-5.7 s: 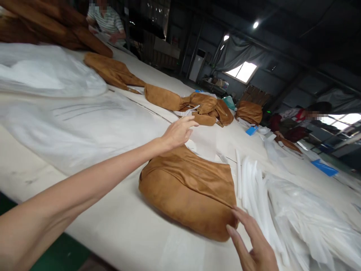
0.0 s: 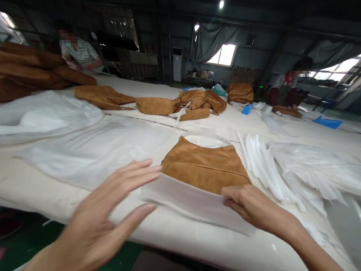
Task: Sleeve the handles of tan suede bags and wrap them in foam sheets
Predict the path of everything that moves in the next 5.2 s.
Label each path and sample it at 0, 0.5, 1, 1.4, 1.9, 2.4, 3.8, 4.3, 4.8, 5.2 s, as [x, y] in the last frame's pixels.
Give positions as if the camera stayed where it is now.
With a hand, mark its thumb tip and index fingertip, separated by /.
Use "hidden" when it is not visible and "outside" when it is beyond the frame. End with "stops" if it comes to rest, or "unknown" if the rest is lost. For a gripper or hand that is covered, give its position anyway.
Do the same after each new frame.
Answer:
tan suede handbag: [206, 169] [206, 158] [205, 157] [205, 155] [204, 154] [206, 157] [197, 161] [198, 160] [198, 158] [201, 160]
wide white foam sheet: [195, 203] [201, 192] [204, 191] [201, 187] [199, 186] [204, 186] [201, 187] [207, 187] [213, 187] [213, 189]
white foam tube: hidden hidden hidden hidden hidden hidden hidden hidden [263, 154] [206, 227]
right hand: [230, 200]/[234, 210] [229, 180]/[230, 183] [232, 184]/[228, 168] [234, 180]/[239, 178] [226, 183]/[226, 163] [225, 179]/[228, 179] [224, 185]/[215, 181] [248, 161]/[243, 156] [249, 148]/[254, 145] [266, 208]/[260, 204]

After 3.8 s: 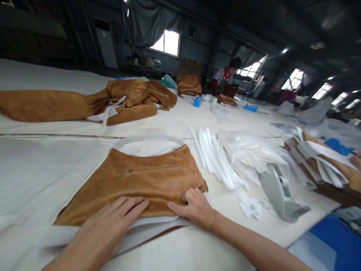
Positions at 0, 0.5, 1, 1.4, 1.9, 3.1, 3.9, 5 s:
tan suede handbag: [141, 184] [141, 182] [142, 181] [145, 182] [149, 183] [154, 193] [145, 194] [145, 194]
wide white foam sheet: [144, 232] [154, 226] [163, 220] [162, 225] [155, 234] [132, 252] hidden [167, 236]
white foam tube: hidden hidden [213, 154] outside [161, 211] hidden hidden hidden
narrow translucent foam strip: outside outside outside outside outside outside [147, 136] [151, 150]
right hand: [180, 204]/[167, 206] [201, 166]/[195, 161] [200, 150]/[204, 145] [224, 220]/[218, 217] [192, 207]/[187, 203] [178, 232]/[163, 223] [157, 140]/[160, 141] [161, 143]/[156, 146]

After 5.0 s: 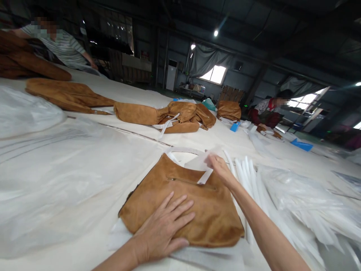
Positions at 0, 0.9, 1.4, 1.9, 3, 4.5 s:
narrow translucent foam strip: [202, 164] [191, 156] [194, 153] [204, 164] [196, 204] [196, 202]
left hand: [186, 244]/[197, 216] [183, 222]/[191, 217] unknown
right hand: [208, 159]/[201, 160] [197, 169]/[202, 175] [200, 154]/[203, 158] [200, 178]/[199, 175] outside outside

